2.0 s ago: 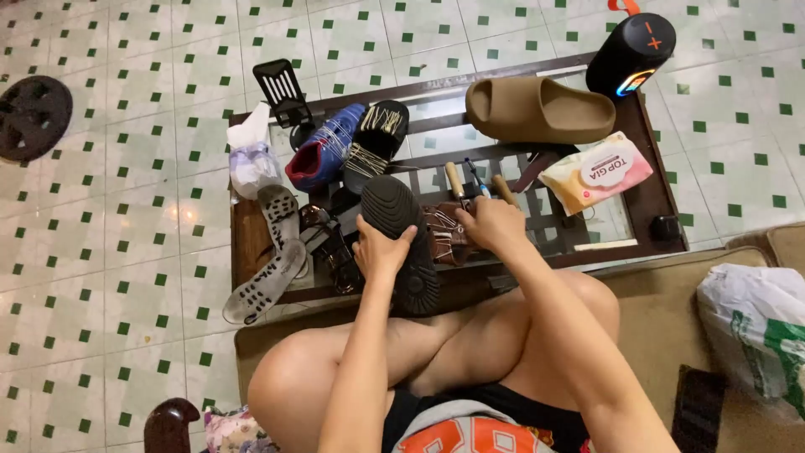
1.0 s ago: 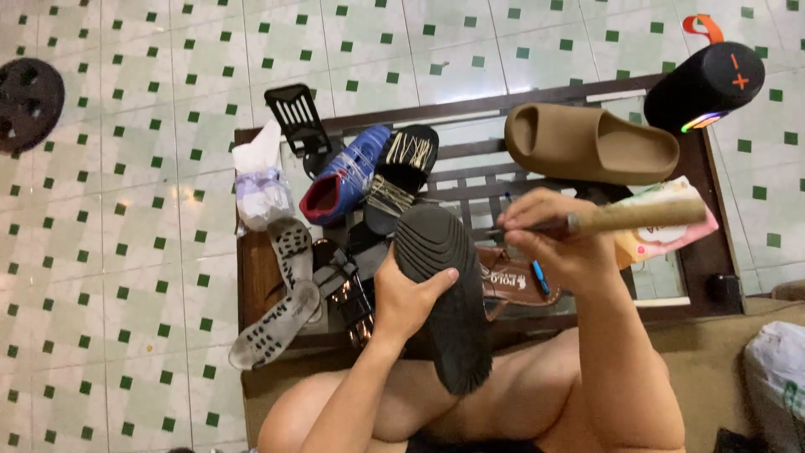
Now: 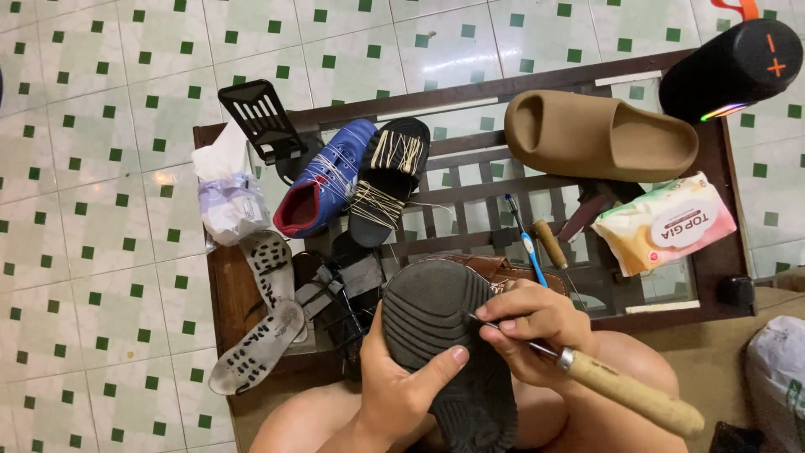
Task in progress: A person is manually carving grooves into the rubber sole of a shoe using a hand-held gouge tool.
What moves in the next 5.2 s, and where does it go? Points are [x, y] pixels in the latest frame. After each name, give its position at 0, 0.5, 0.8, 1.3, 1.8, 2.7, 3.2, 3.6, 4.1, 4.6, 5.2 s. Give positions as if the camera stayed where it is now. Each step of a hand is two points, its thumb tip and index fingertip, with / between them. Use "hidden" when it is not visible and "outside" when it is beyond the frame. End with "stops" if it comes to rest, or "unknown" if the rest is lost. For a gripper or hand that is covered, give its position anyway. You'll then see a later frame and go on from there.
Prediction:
black rubber-soled slipper: [453, 357] [455, 373] [454, 379] [457, 392] [453, 395] [457, 398] [452, 396] [459, 400] [454, 397] [466, 417] [460, 410]
gouge with long wooden handle: [587, 370] [586, 383] [581, 397] [604, 380] [601, 401] [612, 379] [589, 412] [609, 362] [624, 389] [610, 342] [622, 393]
left hand: [456, 357]/[432, 297] [457, 373]/[435, 310] [457, 377]/[434, 311] [458, 397]/[444, 329] [453, 397]/[435, 324] [461, 401]/[440, 332] [456, 397]/[437, 331] [460, 400]/[443, 333] [454, 395]/[437, 321] [469, 422]/[458, 351] [459, 409]/[443, 333]
right hand: [483, 333]/[509, 334] [487, 335]/[512, 339] [482, 341]/[508, 350] [501, 331]/[525, 333] [489, 363]/[516, 366] [504, 337]/[525, 339] [479, 362]/[504, 369] [501, 323]/[526, 326] [514, 348]/[536, 349] [514, 297]/[532, 302] [512, 350]/[531, 351]

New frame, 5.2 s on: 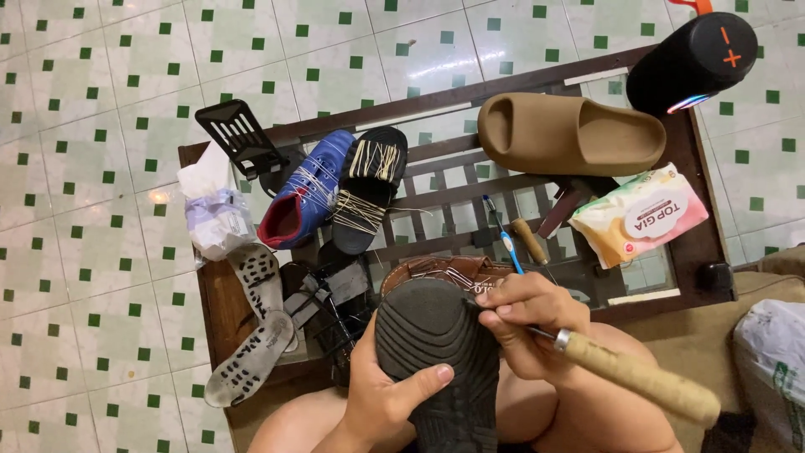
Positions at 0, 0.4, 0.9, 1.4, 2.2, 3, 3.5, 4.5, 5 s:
gouge with long wooden handle: [585, 351] [572, 379] [570, 380] [595, 366] [571, 376] [591, 337] [578, 348] [566, 369] [579, 350]
left hand: [441, 375]/[425, 308] [444, 372]/[427, 312] [445, 372]/[428, 312] [444, 368]/[428, 310] [443, 366]/[427, 307] [448, 360]/[431, 301] [443, 359]/[426, 304] [445, 361]/[424, 306] [450, 363]/[431, 306]
right hand: [489, 319]/[503, 319] [477, 333]/[498, 334] [477, 333]/[498, 334] [493, 333]/[511, 331] [481, 338]/[496, 340] [497, 304]/[519, 304] [485, 330]/[499, 328] [471, 343]/[493, 341] [487, 318]/[502, 319]

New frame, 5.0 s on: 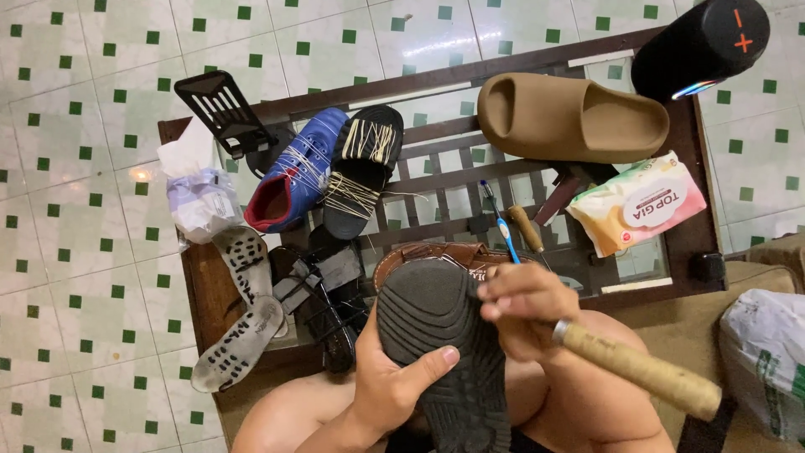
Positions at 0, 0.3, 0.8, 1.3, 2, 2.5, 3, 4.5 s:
gouge with long wooden handle: [585, 344] [602, 327] [578, 338] [568, 351] [574, 351] [577, 352] [574, 349] [591, 341]
left hand: [448, 355]/[429, 295] [449, 363]/[430, 304] [440, 358]/[418, 299] [434, 367]/[417, 310] [436, 367]/[419, 309] [436, 369]/[419, 311] [437, 367]/[417, 310] [443, 379]/[426, 315]
right hand: [488, 308]/[505, 310] [508, 301]/[529, 300] [486, 329]/[504, 328] [476, 334]/[495, 336] [484, 326]/[505, 323] [484, 328]/[505, 326] [484, 323]/[505, 321] [495, 330]/[516, 322]

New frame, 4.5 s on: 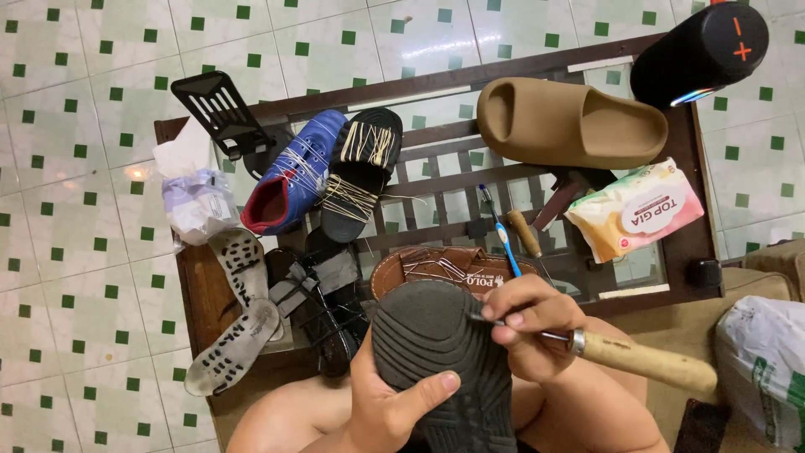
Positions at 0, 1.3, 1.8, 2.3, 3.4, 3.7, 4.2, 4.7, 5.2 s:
black rubber-soled slipper: [449, 379] [435, 379] [435, 396] [432, 395] [441, 394] stops
gouge with long wooden handle: [595, 347] [610, 309] [557, 345] [554, 338] [565, 334] [569, 335] [565, 331] [565, 328] [566, 324]
left hand: [445, 383]/[429, 318] [435, 382]/[427, 311] [439, 402]/[449, 324] [436, 401]/[447, 326] [442, 403]/[455, 331] [444, 405]/[455, 328] [446, 400]/[456, 330] stops
right hand: [498, 334]/[520, 327] [510, 314]/[528, 302] [466, 353]/[485, 350] [467, 361]/[486, 359] [475, 356]/[496, 351] [477, 362]/[498, 354] [475, 358]/[496, 350] [472, 345]/[491, 335] [474, 340]/[493, 333]

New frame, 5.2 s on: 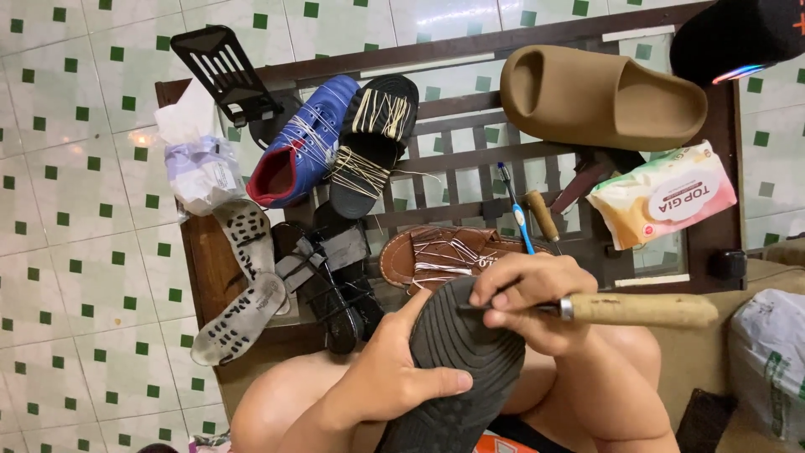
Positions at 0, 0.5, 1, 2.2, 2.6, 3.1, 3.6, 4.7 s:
right hand: [485, 322]/[507, 314] [490, 324]/[510, 314] [494, 330]/[515, 321] [484, 312]/[501, 302] [488, 331]/[506, 324] [483, 320]/[502, 314] [484, 331]/[503, 325] [484, 335]/[501, 333]

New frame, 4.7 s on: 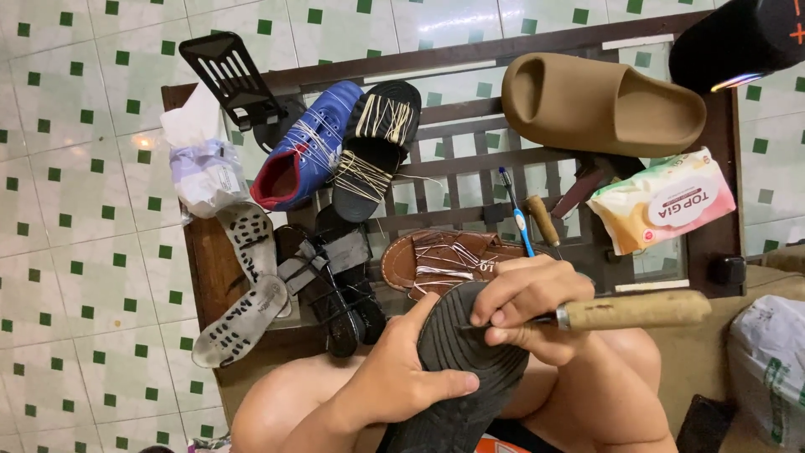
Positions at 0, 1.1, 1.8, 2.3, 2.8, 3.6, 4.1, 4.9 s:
right hand: [487, 337]/[504, 335] [485, 333]/[503, 328] [497, 322]/[510, 313] [495, 332]/[513, 325] [489, 333]/[509, 330] [492, 336]/[512, 333] [486, 350]/[507, 350] [487, 346]/[510, 342]

